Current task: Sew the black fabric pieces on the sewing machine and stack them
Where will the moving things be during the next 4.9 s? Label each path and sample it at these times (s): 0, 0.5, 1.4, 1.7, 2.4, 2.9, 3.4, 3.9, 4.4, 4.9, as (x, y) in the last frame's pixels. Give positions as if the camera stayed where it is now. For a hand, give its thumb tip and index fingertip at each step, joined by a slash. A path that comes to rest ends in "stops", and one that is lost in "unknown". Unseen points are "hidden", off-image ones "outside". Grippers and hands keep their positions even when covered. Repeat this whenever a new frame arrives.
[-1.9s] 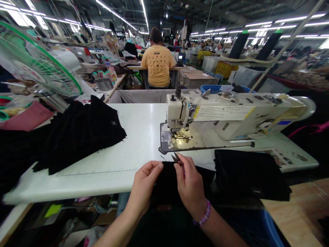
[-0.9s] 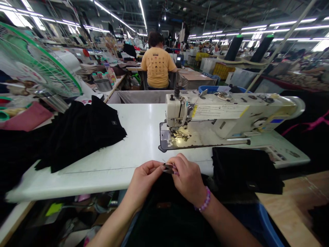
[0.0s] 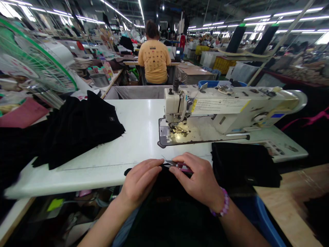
pink thread snips: (180, 167) (179, 167) (176, 169) (189, 164) (184, 168) (185, 168) (182, 167) (185, 161) (177, 168) (187, 158)
black fabric piece with label: (166, 185) (165, 185) (166, 187) (170, 187) (167, 183) (169, 184) (167, 184) (170, 184) (168, 186) (172, 184)
left hand: (156, 174)/(162, 171) (156, 173)/(163, 171) (159, 174)/(165, 172) (162, 172)/(166, 171) (158, 166)/(163, 166) (162, 169)/(166, 170) stops
right hand: (172, 168)/(172, 165) (171, 169)/(172, 166) (169, 170)/(169, 175) (175, 167)/(176, 173) (174, 166)/(175, 168) (175, 163)/(177, 168) (172, 168)/(176, 167) (175, 161)/(178, 160) (173, 171)/(171, 172) (181, 157)/(184, 164)

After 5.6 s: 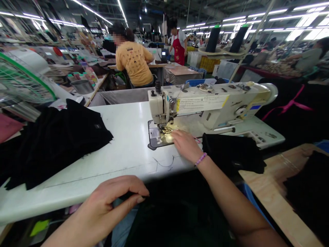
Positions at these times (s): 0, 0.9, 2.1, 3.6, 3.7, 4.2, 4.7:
black fabric piece with label: (167, 193) (153, 166) (151, 163) (154, 161) (155, 161) (153, 157) (152, 161)
left hand: (143, 191)/(147, 198) (159, 135)/(159, 136) (157, 132)/(155, 132) (150, 173)/(153, 171) (154, 174)/(158, 170) (164, 181)/(171, 171) (160, 139)/(160, 141)
right hand: (175, 141)/(171, 140) (160, 159)/(160, 147) (160, 155)/(160, 146) (180, 176)/(172, 171) (176, 176)/(170, 173) (172, 178)/(168, 173) (172, 178)/(168, 173)

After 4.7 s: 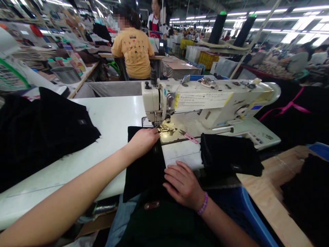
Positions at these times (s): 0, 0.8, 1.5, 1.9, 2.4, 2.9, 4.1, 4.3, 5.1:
black fabric piece with label: (144, 163) (146, 158) (145, 149) (143, 142) (142, 133) (141, 127) (137, 116) (137, 116) (134, 117)
left hand: (154, 139)/(155, 141) (156, 189)/(164, 179) (157, 182)/(162, 172) (156, 171)/(162, 163) (155, 161)/(159, 153) (155, 151)/(158, 145) (152, 135)/(155, 131) (152, 135)/(155, 131) (152, 134)/(154, 127)
right hand: (166, 184)/(163, 178) (166, 183)/(162, 176) (164, 173)/(160, 169) (161, 166)/(158, 161) (158, 157)/(157, 152) (156, 150)/(156, 144) stops

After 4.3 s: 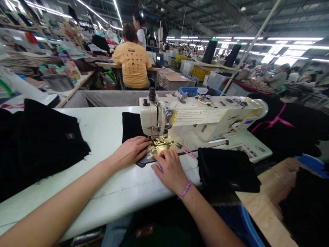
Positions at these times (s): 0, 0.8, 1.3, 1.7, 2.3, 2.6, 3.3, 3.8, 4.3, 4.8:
black fabric piece with label: (135, 132) (129, 134) (109, 154) (110, 158) outside (7, 167) stops
black fabric piece with label: (228, 169) (228, 169) (228, 169) (228, 169) (228, 169) (228, 169) (242, 154) (197, 190) (180, 208) (177, 206)
left hand: (149, 150)/(152, 145) (149, 148)/(151, 141) (127, 154)/(126, 148) (115, 136)/(110, 136) (55, 130)/(31, 118) (137, 170)/(133, 149) (174, 182)/(174, 165) (190, 153)/(181, 146) (177, 179)/(176, 180) (171, 181)/(180, 174)
right hand: (152, 166)/(153, 157) (153, 165)/(153, 160) (155, 165)/(152, 162) (155, 167)/(152, 165) (156, 168)/(152, 166) (178, 175)/(174, 169) (265, 163)/(255, 163) (233, 172)/(227, 173) (189, 184)/(194, 173) (191, 168)/(187, 180)

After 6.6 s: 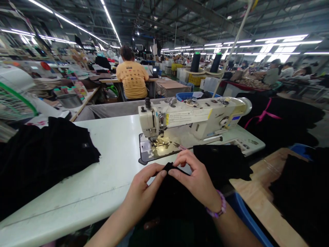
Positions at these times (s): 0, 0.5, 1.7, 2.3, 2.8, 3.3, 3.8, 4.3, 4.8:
black fabric piece with label: (170, 192) (170, 195) (169, 194) (160, 189) (160, 185) (162, 186) (154, 183) (146, 183) (144, 181)
left hand: (166, 171)/(169, 175) (166, 174)/(170, 180) (162, 174)/(165, 171) (154, 169)/(154, 172) (135, 166)/(131, 164) (144, 167)/(144, 155) (151, 151)/(154, 154) (149, 146)/(148, 149) (149, 144)/(148, 147)
right hand: (170, 170)/(175, 168) (170, 176)/(173, 171) (170, 172)/(171, 174) (173, 180)/(175, 180) (182, 166)/(181, 168) (172, 166)/(170, 169) (159, 171)/(158, 173) (156, 169)/(153, 162) (154, 166)/(152, 159)

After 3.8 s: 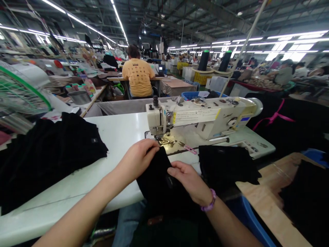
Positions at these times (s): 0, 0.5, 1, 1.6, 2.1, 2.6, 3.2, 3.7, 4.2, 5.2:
black fabric piece with label: (159, 180) (151, 179) (149, 177) (148, 177) (150, 173) (148, 171) (144, 171) (145, 170) (149, 172) (151, 171)
left hand: (157, 148)/(160, 152) (154, 144)/(154, 147) (154, 142)/(153, 145) (154, 141)/(153, 145) (144, 152)/(144, 147) (138, 215)/(134, 217) (132, 215)/(134, 223) (134, 212)/(137, 224) (130, 213)/(135, 227) (155, 207)/(154, 203)
right hand: (165, 168)/(163, 170) (161, 167)/(158, 159) (159, 164)/(157, 157) (159, 163)/(157, 156) (163, 171)/(158, 165) (141, 206)/(137, 207) (138, 207)/(133, 208) (140, 210)/(131, 211) (171, 184)/(167, 174) (168, 183)/(169, 193)

